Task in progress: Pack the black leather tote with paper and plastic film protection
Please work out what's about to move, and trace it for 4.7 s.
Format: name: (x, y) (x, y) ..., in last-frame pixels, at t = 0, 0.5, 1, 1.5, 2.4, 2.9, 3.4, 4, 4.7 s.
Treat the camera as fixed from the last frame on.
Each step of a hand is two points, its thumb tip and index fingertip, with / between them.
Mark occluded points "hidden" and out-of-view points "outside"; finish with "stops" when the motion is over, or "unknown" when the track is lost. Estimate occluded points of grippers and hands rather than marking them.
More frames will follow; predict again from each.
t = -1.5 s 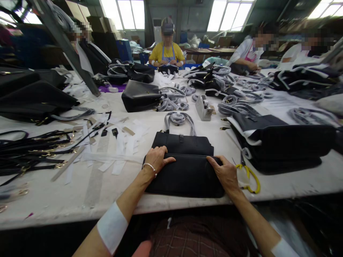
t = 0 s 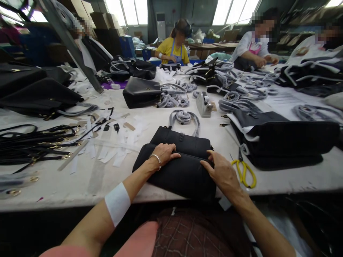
black leather tote: (180, 163) (177, 162) (176, 160) (182, 151) (193, 145) (186, 145) (185, 146) (180, 144) (170, 129)
translucent white film strip: (113, 145) (113, 145) (113, 145) (113, 145) (113, 145) (231, 147) (120, 151) (240, 145) (217, 130)
left hand: (180, 155)/(173, 151) (164, 154)/(168, 153) (134, 160)/(154, 153) (150, 149)/(151, 147) (171, 144)/(171, 137) (161, 139)/(158, 130) (160, 138)/(159, 132) (153, 134)/(150, 137) (136, 121)/(130, 125)
right hand: (202, 159)/(205, 154) (193, 164)/(188, 158) (201, 202)/(198, 167) (215, 171)/(211, 161) (173, 158)/(176, 137) (226, 139)/(223, 137) (213, 148)/(214, 144) (214, 146)/(213, 148) (218, 134)/(218, 129)

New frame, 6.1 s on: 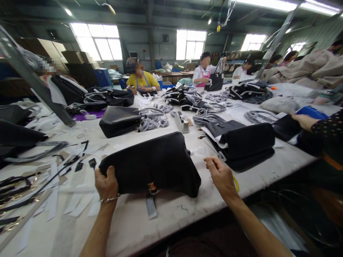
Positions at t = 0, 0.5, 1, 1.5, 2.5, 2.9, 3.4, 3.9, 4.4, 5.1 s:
black leather tote: (151, 166) (149, 166) (149, 167) (151, 170) (152, 172) (154, 170) (153, 168) (150, 158) (171, 200) (176, 206)
translucent white film strip: (199, 155) (192, 153) (191, 147) (83, 187) (83, 187) (83, 187) (83, 187) (83, 187) (83, 187) (194, 184)
left hand: (111, 166)/(107, 170) (111, 167)/(107, 172) (110, 170)/(105, 174) (112, 171)/(107, 175) (116, 170)/(113, 174) (117, 170)/(114, 175) (114, 170)/(111, 172) (108, 147)/(106, 151) (127, 222)/(134, 211) (163, 207)/(158, 199)
right hand: (205, 159)/(204, 162) (180, 152)/(184, 148) (178, 151)/(180, 144) (181, 165)/(181, 162) (187, 183)/(187, 166) (187, 160)/(192, 164) (183, 157)/(188, 145) (181, 151)/(179, 144) (211, 191)/(199, 187) (207, 183)/(205, 185)

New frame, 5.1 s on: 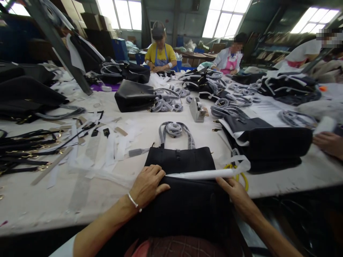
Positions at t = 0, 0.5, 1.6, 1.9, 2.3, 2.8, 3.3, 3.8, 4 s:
black leather tote: (180, 189) (176, 185) (177, 186) (176, 185) (175, 186) (174, 185) (176, 162) (177, 153) (179, 150)
translucent white film strip: (201, 173) (191, 164) (193, 165) (192, 169) (217, 168) (98, 167) stops
left hand: (168, 187)/(164, 179) (144, 151)/(145, 157) (170, 169)/(171, 163) (174, 179)/(169, 176) (172, 177)/(167, 174) (124, 205)/(147, 193) (142, 165)/(146, 163) (163, 150)/(165, 143) (165, 148)/(165, 140)
right hand: (217, 177)/(212, 177) (201, 159)/(198, 165) (206, 163)/(217, 158) (202, 175)/(198, 170) (203, 175)/(209, 172) (228, 207)/(216, 187) (222, 172)/(216, 169) (203, 143)/(207, 152) (208, 142)/(212, 140)

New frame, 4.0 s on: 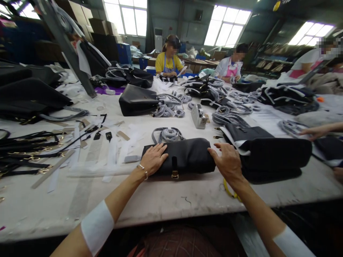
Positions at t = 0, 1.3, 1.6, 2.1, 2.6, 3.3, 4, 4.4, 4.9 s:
black leather tote: (181, 156) (159, 137) (156, 137) (158, 138) (164, 142) (167, 144) (177, 190) (175, 165) (174, 179)
translucent white film strip: (102, 171) (196, 112) (193, 118) (192, 116) (203, 130) (206, 130) (114, 168) stops
right hand: (210, 150)/(214, 148) (186, 137)/(193, 128) (190, 134)/(191, 139) (187, 135)/(188, 134) (204, 143)/(207, 147) (195, 135)/(197, 138) unknown

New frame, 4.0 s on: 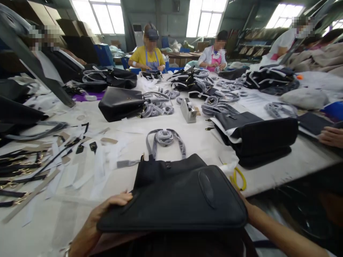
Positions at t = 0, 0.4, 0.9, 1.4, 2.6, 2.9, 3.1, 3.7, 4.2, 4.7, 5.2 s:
black leather tote: (174, 193) (168, 168) (169, 183) (169, 180) (171, 184) (170, 160) (169, 158) stops
translucent white film strip: (229, 167) (229, 167) (229, 167) (229, 167) (229, 167) (229, 167) (229, 167) (229, 167) (229, 167) (229, 167) (210, 161)
left hand: (118, 212)/(123, 205) (125, 189)/(133, 186) (128, 201)/(138, 201) (147, 198)/(155, 187) (127, 204)/(143, 180) (137, 157)/(136, 159) (140, 155)/(133, 148) (180, 161)/(184, 151) (178, 161)/(173, 146) (178, 159)/(175, 147) (166, 143)/(173, 145)

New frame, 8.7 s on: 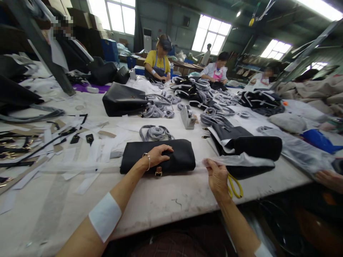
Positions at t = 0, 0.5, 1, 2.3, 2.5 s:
translucent white film strip: (225, 161) (195, 148) (172, 161) (157, 165) (156, 165)
left hand: (168, 159)/(173, 152) (168, 158)/(173, 151) (166, 145)/(168, 144) (147, 161)/(141, 164) (145, 162)/(141, 165)
right hand: (209, 159)/(211, 160) (189, 159)/(189, 153) (159, 167)/(153, 158) (158, 152)/(154, 148) (156, 159)/(154, 148)

